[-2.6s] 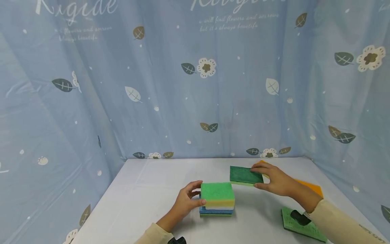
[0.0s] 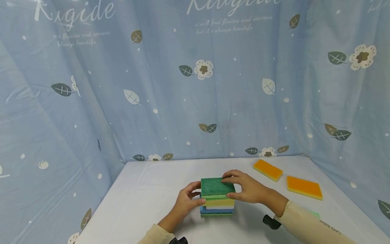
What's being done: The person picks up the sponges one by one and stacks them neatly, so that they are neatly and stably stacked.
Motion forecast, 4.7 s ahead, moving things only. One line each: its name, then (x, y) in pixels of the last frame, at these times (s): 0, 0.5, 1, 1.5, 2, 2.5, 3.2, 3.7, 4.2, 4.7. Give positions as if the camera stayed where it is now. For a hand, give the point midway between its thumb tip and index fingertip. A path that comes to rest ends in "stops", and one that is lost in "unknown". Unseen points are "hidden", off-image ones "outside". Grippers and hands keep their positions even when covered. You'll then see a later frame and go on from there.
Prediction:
light green speckled sponge: (310, 216) (310, 216) (310, 216) (310, 216) (310, 216) (310, 216) (310, 216) (310, 216) (310, 216) (303, 220)
right hand: (222, 191) (222, 191) (222, 192) (223, 193) (223, 191) (229, 189) (250, 193) (266, 201) (279, 209) (288, 217)

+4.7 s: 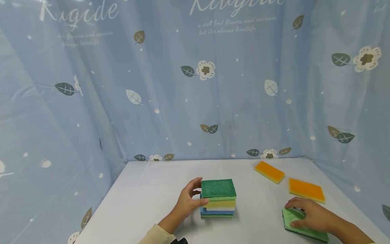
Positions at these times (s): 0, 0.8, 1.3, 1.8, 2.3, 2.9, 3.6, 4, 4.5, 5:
light green speckled sponge: (304, 224) (304, 226) (297, 218) (290, 210) (285, 207) (278, 198) (267, 190) (259, 188) (249, 186) (240, 184)
right hand: (289, 220) (292, 224) (287, 215) (278, 208) (272, 203) (265, 197) (255, 187) (249, 186) (240, 185) (231, 186)

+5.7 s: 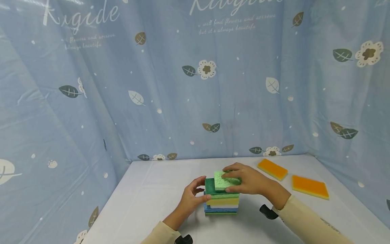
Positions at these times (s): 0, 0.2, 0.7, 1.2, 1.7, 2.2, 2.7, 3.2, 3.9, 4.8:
light green speckled sponge: (231, 181) (228, 181) (222, 182) stops
right hand: (223, 185) (220, 186) (214, 187) (213, 189) (212, 189) (218, 186) (222, 187) (222, 186) (241, 185) (283, 187)

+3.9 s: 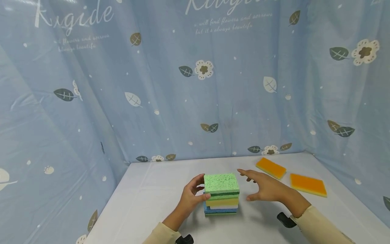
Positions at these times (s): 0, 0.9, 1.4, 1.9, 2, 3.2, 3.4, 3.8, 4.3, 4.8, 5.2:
orange and yellow sponge: (308, 185) (308, 185) (306, 184) (306, 184) (306, 184) (302, 177) (299, 175) (292, 172) (282, 170) (272, 172) (265, 171)
right hand: (240, 185) (282, 186) (306, 187) (312, 189) (311, 189) (307, 181) (305, 179) (296, 176) (285, 173) (274, 174) (267, 173)

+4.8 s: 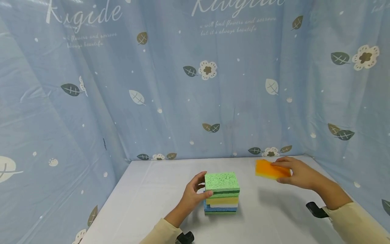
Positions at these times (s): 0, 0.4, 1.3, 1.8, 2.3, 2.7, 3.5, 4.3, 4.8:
orange and yellow sponge: (273, 170) (266, 169) (254, 166) (246, 167) (235, 172) (227, 175) (222, 178) stops
right hand: (274, 174) (267, 173) (254, 170) (245, 171) (235, 175) (228, 177) (223, 181) stops

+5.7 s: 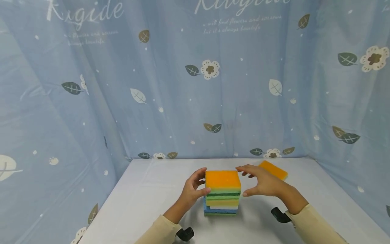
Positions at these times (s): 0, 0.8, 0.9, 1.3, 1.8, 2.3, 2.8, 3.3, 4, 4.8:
orange and yellow sponge: (274, 170) (274, 170) (274, 170) (271, 169) (271, 170) (271, 169) (272, 168) (263, 163) (250, 160) (241, 160)
right hand: (237, 181) (257, 180) (260, 179) (270, 176) (275, 178) (277, 177) (277, 174) (267, 169) (256, 164) (247, 164)

